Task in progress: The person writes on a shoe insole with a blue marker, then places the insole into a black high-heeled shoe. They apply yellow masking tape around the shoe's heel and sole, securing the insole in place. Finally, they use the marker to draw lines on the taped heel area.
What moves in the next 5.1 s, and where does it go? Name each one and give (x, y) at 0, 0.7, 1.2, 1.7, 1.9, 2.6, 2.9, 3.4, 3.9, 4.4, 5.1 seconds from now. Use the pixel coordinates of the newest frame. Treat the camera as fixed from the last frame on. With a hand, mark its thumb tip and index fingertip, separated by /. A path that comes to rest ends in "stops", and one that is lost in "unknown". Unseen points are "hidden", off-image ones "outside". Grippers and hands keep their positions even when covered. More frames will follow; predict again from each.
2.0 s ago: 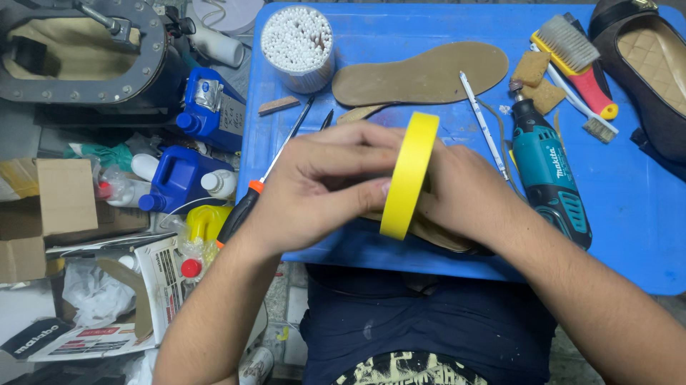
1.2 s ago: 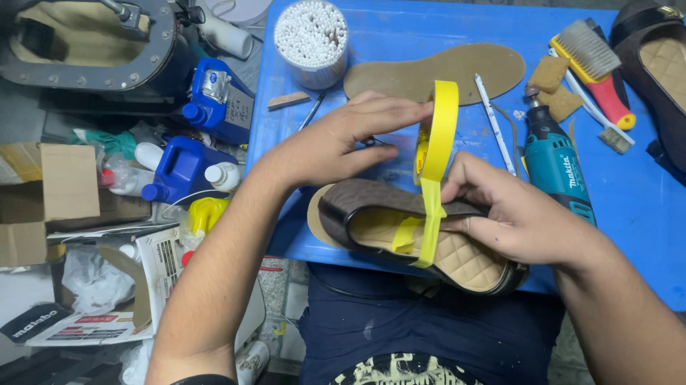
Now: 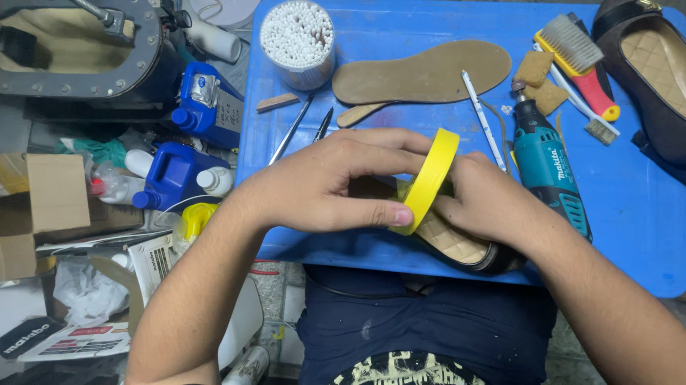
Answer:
yellow masking tape roll: (427, 182) (415, 163) (410, 158) (421, 159) (417, 160) (419, 162) (424, 164) (422, 157) (336, 234) (338, 247) (338, 247)
brown buckled shoe with loose tan sole: (439, 225) (414, 200) (421, 202) (425, 200) (423, 201) (441, 199) (443, 199) (441, 200) (416, 199) (422, 201) (427, 193)
yellow utility knife: hidden hidden hidden (518, 139) (541, 125) hidden hidden hidden (548, 223) (504, 219) (562, 209)
teal Makita rotary tool: (547, 169) (537, 119) (562, 167) (573, 185) stops
left hand: (405, 225)/(435, 179) (371, 212)/(435, 158) (376, 200)/(426, 149) (388, 206)/(412, 131) (389, 210)/(416, 115) (414, 231)/(421, 112) (416, 233)/(427, 117) (415, 225)/(423, 99) (304, 261)/(340, 186) (419, 252)/(457, 170) (414, 230)/(486, 152)
right hand: (434, 200)/(417, 177) (521, 169)/(524, 153) (516, 163)/(539, 148) (520, 151)/(535, 143) (528, 148)/(542, 139) (408, 234)/(413, 222) (413, 233)/(417, 223) (421, 234)/(423, 221) (501, 255)/(537, 223) (463, 257)/(505, 197) (493, 239)/(544, 207)

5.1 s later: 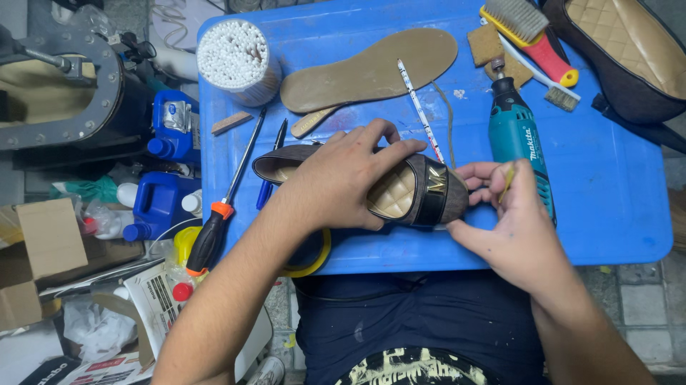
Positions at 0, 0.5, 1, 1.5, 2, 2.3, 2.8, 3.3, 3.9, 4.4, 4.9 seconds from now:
yellow masking tape roll: (303, 248) (303, 248) (303, 248) (303, 248) (303, 248) (282, 246) (262, 200) (320, 161) (327, 131) (330, 120) (330, 126)
brown buckled shoe with loose tan sole: (381, 187) (392, 126) (390, 120) (364, 105) (367, 127) (401, 143) (385, 207) (362, 206) stops
yellow utility knife: (507, 182) (467, 161) (469, 157) (488, 69) (460, 81) (462, 52) (365, 153) (402, 126) (417, 117) (405, 109) (367, 60)
left hand: (375, 225)/(425, 139) (392, 184)/(372, 66) (403, 169)/(356, 65) (372, 129)/(361, 68) (354, 139)/(354, 121) (309, 238)/(286, 224) (263, 232)/(265, 213) (292, 189)/(309, 168) (349, 186)/(322, 178) (327, 177)/(312, 169) (304, 211)/(295, 202)
right hand: (450, 222)/(490, 182) (395, 175)/(445, 169) (390, 171)/(449, 157) (407, 84)/(464, 81) (393, 101)/(439, 91) (412, 111)/(445, 84) (368, 194)/(365, 166) (367, 166)/(390, 146) (378, 163)/(406, 133) (368, 159)/(380, 126) (368, 116)/(368, 89)

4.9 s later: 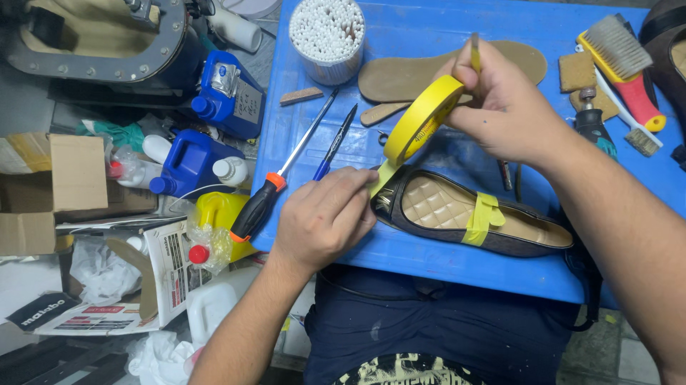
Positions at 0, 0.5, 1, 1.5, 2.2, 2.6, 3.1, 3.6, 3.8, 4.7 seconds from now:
yellow masking tape roll: (423, 120) (414, 128) (414, 125) (399, 128) (401, 148) (406, 139) (413, 142) (422, 160) (423, 154) (440, 175)
brown buckled shoe with loose tan sole: (469, 214) (465, 213) (470, 215) (473, 215) (475, 220) (477, 220) (481, 223) (482, 222) (484, 222) (519, 213)
yellow utility knife: (475, 56) (451, 73) (451, 88) (420, 201) (423, 203) (427, 212) (435, 223) (428, 292) (437, 301) outside
left hand: (366, 202)/(362, 191) (381, 225)/(393, 207) (388, 207)/(372, 168) (392, 211)/(381, 166) (399, 225)/(376, 188) (401, 221)/(373, 193) (404, 230)/(375, 196) (412, 230)/(391, 189) (412, 233)/(392, 183) (466, 193)/(452, 143)
right hand: (453, 116)/(467, 87) (446, 117)/(455, 96) (433, 141)/(450, 92) (414, 243)/(434, 187) (412, 246)/(437, 195) (413, 253)/(439, 201) (416, 250)/(442, 209) (414, 247)/(442, 257) (415, 253)/(446, 259) (546, 223)/(636, 187)

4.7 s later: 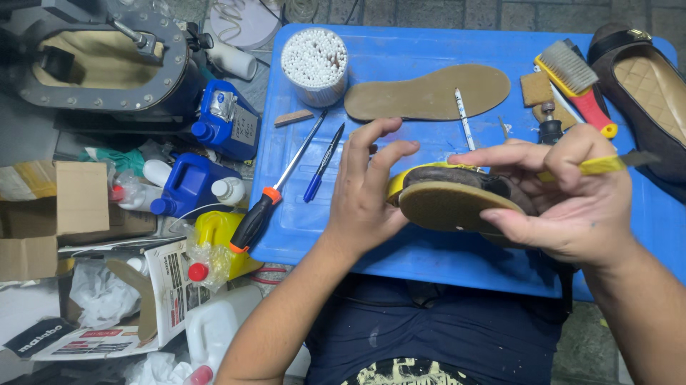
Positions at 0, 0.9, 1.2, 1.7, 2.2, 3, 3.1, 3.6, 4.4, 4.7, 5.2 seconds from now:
yellow masking tape roll: (405, 180) (391, 238) (399, 213) (375, 238) (369, 254) (384, 138) (385, 139) (385, 148) (372, 192) (370, 180) (374, 184)
brown buckled shoe with loose tan sole: (466, 203) (488, 194) (475, 187) (455, 181) (419, 172) (434, 198) (436, 198) (428, 204) (446, 167) (432, 157) (442, 145)
yellow utility knife: (598, 166) (545, 98) (535, 89) (495, 94) (452, 124) (443, 195) (454, 201) (456, 225) (537, 110) (505, 106) (514, 84)
left hand: (430, 195)/(409, 149) (394, 213)/(394, 184) (396, 206)/(386, 174) (381, 217)/(399, 200) (381, 252)/(400, 235) (381, 104)/(386, 83) (378, 108)/(384, 88) (377, 123)/(392, 95) (365, 202)/(363, 145) (393, 227)/(364, 171) (395, 217)/(384, 212)
right hand: (494, 212)/(558, 172) (496, 150)/(528, 115) (478, 152)/(518, 115) (440, 152)/(478, 116) (412, 168)/(448, 142) (397, 222)/(439, 200) (399, 224)/(445, 202) (414, 239)/(446, 221) (457, 153)/(510, 130) (439, 143)/(486, 128) (442, 124)/(491, 111)

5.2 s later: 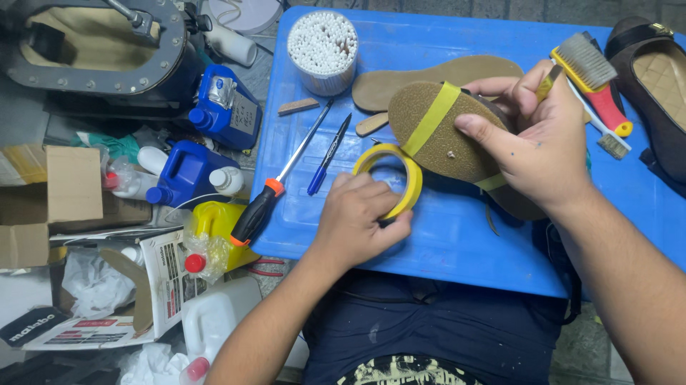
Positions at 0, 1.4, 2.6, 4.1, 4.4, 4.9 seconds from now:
yellow masking tape roll: (388, 182) (385, 132) (382, 129) (362, 114) stops
brown buckled shoe with loose tan sole: (463, 144) (438, 201) (437, 200) (439, 202) (424, 211) (455, 213)
yellow utility knife: (547, 84) (435, 172) hidden (679, 227) (569, 234) (568, 236)
left hand: (409, 217)/(398, 210) (397, 140)/(407, 97) (405, 150)/(404, 98) (386, 222)/(402, 193) (365, 229)/(370, 209) (448, 249)/(453, 165)
right hand: (465, 123)/(519, 111) (433, 185)/(430, 184) (408, 187)/(405, 172) (645, 230)/(620, 229) (510, 253)/(533, 249) (486, 257)/(523, 237)

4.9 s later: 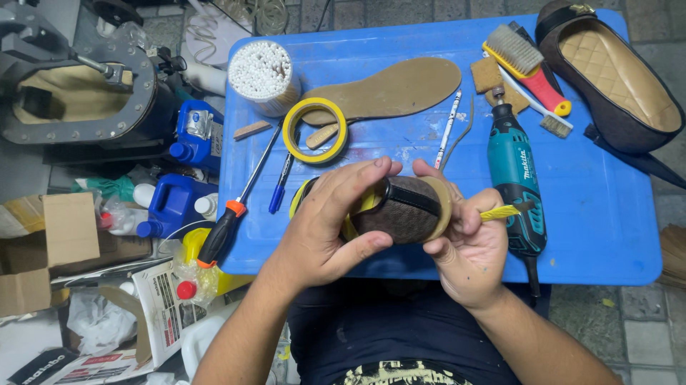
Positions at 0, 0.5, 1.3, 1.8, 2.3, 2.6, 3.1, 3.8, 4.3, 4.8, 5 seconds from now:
brown buckled shoe with loose tan sole: (391, 209) (400, 205) (359, 204) (348, 209) (366, 222) (365, 225) (390, 227) (409, 212) (404, 221) (396, 198) (378, 185)
yellow utility knife: (499, 213) (512, 211) (474, 202) (487, 208) (501, 216) (501, 216) (512, 207) (533, 197) (530, 204) (500, 172) (503, 153)
left hand: (389, 243)/(374, 165) (406, 252)/(399, 160) (398, 194)/(382, 150) (402, 218)/(402, 155) (409, 222)/(417, 177) (411, 233)/(412, 174) (338, 248)/(354, 209) (365, 232)/(354, 190) (354, 229)/(357, 199) (352, 196)/(359, 170) (380, 208)/(385, 151)
right hand: (428, 245)/(464, 220) (438, 234)/(475, 220) (441, 206)/(464, 212) (461, 203)/(484, 204) (435, 265)/(473, 219) (432, 257)/(473, 218) (428, 237)/(481, 208) (462, 208)/(503, 205) (452, 213)/(497, 209) (448, 223)/(480, 185) (452, 197)/(478, 168)

